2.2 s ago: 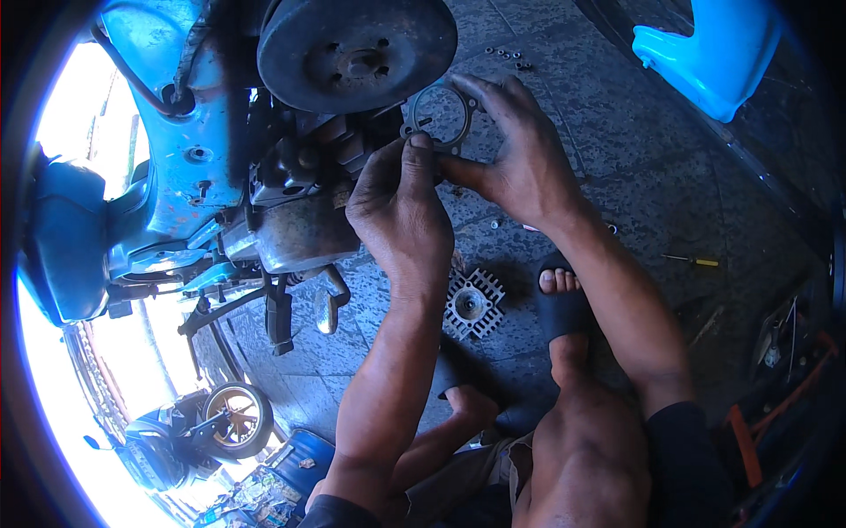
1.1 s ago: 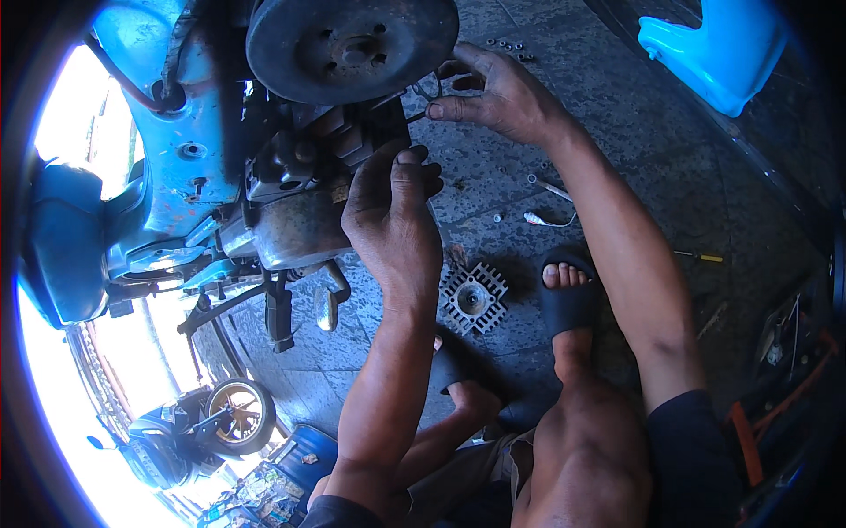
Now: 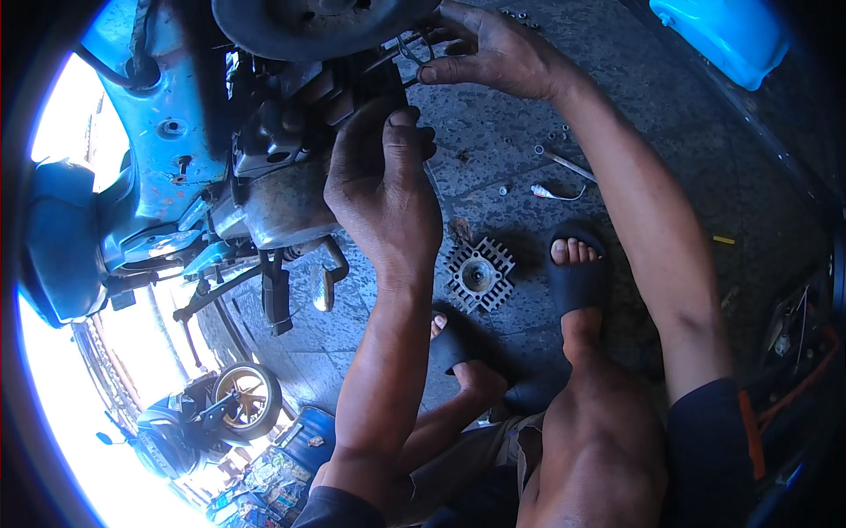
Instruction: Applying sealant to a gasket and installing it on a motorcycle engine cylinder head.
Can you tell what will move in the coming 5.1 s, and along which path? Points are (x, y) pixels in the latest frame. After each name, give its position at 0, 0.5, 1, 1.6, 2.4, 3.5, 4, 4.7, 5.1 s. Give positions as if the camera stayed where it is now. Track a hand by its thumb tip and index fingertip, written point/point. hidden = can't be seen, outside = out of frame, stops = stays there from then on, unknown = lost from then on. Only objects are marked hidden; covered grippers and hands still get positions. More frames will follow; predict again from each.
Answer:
left hand: (399, 113)/(384, 94) (411, 110)/(374, 65) (396, 98)/(383, 60) (399, 100)/(382, 57) (425, 133)/(367, 59) (404, 84)/(439, 67) (400, 81)/(437, 71) stops
right hand: (421, 78)/(414, 20) (419, 80)/(411, 26) (426, 75)/(408, 26) (422, 78)/(410, 32) (412, 79)/(383, 23) (414, 78)/(400, 24) (411, 77)/(401, 8) (398, 84)/outside (415, 102)/(415, 7)

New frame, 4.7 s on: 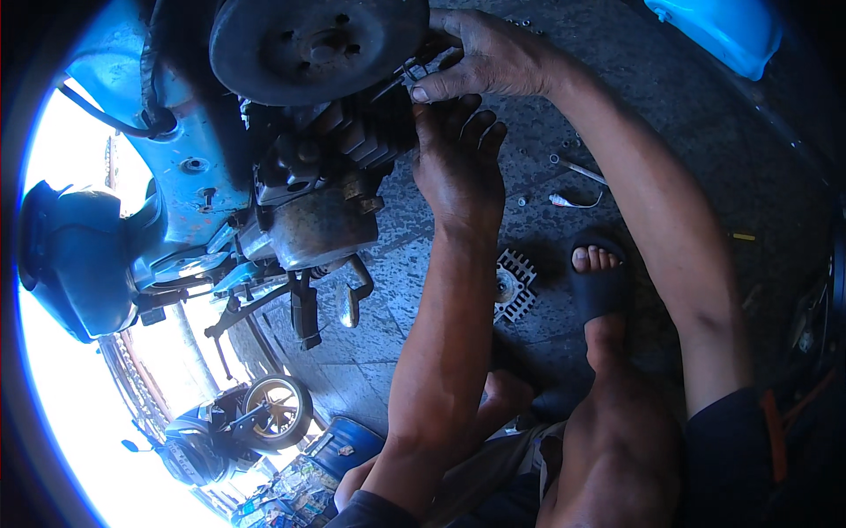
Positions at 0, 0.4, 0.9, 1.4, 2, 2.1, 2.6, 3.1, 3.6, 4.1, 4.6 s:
metal ring gasket: (416, 74) (423, 80) (423, 78) (428, 74) (432, 75) (431, 76) (439, 74) (442, 79) (446, 81) (533, 126) (522, 277)
left hand: (412, 106)/(447, 91) (413, 107)/(448, 94) (408, 110)/(449, 100) (425, 124)/(465, 130) (282, 465)/outside (291, 476)/outside (515, 508)/(542, 513) (618, 364)/(619, 388) (519, 230)/(537, 283) (449, 276)/(449, 292) (518, 314)/(480, 276)
right hand: (408, 106)/(406, 19) (426, 123)/(417, 26) (429, 119)/(416, 27) (435, 107)/(415, 22) (432, 119)/(424, 19) (433, 121)/(424, 23) (439, 115)/(423, 39) (433, 64)/(424, 58) (427, 58)/(428, 54) (548, 105)/(543, 102) (520, 257)/(520, 250)

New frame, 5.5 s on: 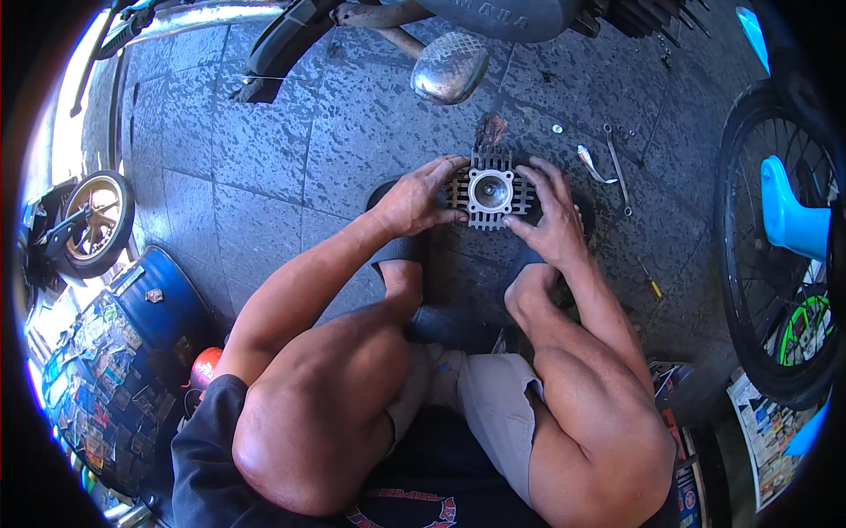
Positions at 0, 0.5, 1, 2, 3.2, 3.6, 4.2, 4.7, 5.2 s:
right hand: (511, 221)/(522, 168) (511, 222)/(515, 169) (512, 221)/(515, 170) (510, 221)/(513, 169) (504, 219)/(500, 162) (498, 219)/(515, 166) stops

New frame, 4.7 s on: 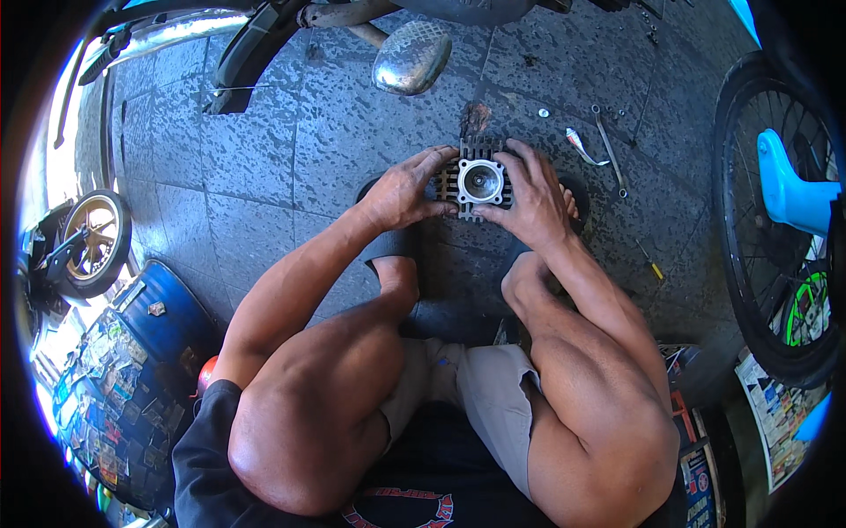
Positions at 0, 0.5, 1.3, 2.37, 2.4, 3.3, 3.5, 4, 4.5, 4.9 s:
metal ring gasket: (481, 181) (479, 181) (478, 174) (476, 167) (477, 166) (465, 160) (503, 158) (560, 337) outside (610, 511)
white and red sealant tube: (580, 149) (580, 149) (580, 149) (580, 149) (580, 149) (592, 158) (612, 163) hidden hidden (685, 492)
right hand: (485, 210)/(499, 155) (487, 212)/(498, 153) (498, 203)/(501, 147) (492, 196)/(503, 141) (492, 193)/(502, 142) (594, 159)/(598, 155) (632, 166)/(628, 151) unknown

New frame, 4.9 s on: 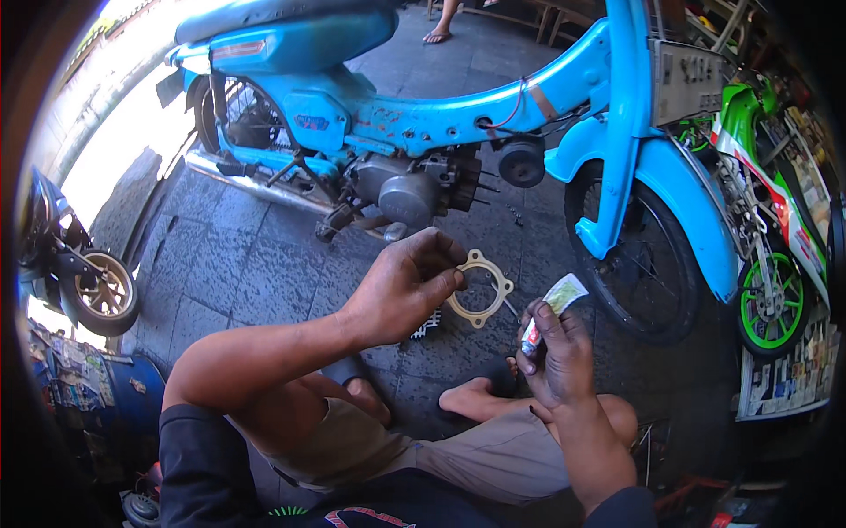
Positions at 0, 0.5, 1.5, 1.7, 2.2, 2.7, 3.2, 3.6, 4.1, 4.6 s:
metal ring gasket: (477, 289) (480, 298) (475, 297) (470, 297) (470, 296) (469, 295) (465, 294) (464, 293) (465, 294) (468, 304)
white and red sealant tube: (551, 310) (522, 302) (488, 307) (482, 316) (479, 324) (482, 332) (492, 327) (500, 323) (498, 323) (511, 301)
left hand: (463, 279)/(460, 261) (449, 295)/(444, 303) (452, 305)/(444, 312) (448, 300)/(441, 310) (445, 295)/(439, 305) (442, 287)/(436, 295) (437, 284)/(431, 294) (436, 286)/(429, 296) (435, 286)/(429, 296) (440, 296)/(434, 305)
right hand: (541, 301)/(531, 303) (511, 296)/(509, 299) (482, 311)/(485, 293) (476, 318)/(477, 301) (475, 324)/(474, 307) (473, 336)/(475, 315) (486, 330)/(490, 311) (496, 327)/(497, 311) (498, 325)/(501, 309) (507, 300)/(511, 287)

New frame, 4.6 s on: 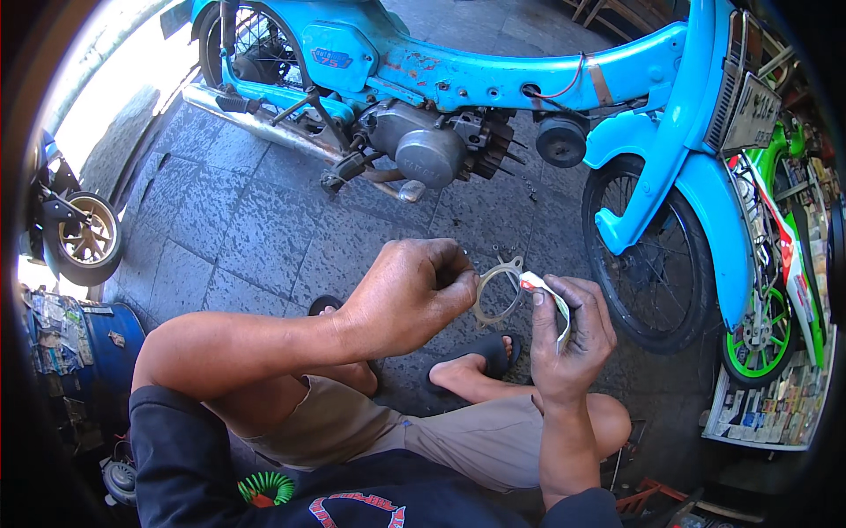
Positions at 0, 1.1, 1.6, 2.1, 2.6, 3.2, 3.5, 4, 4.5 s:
white and red sealant tube: (554, 300) (534, 298) (548, 292) (558, 285) (555, 296) (541, 321) (555, 313) (556, 313) (558, 307)
right hand: (542, 294)/(549, 281) (522, 295)/(531, 280) (536, 289)/(544, 276) (543, 283)/(552, 269) (540, 289)/(547, 275) (534, 312)/(538, 299) (544, 310)/(550, 296) (546, 308)/(550, 297) (549, 304)/(554, 294)

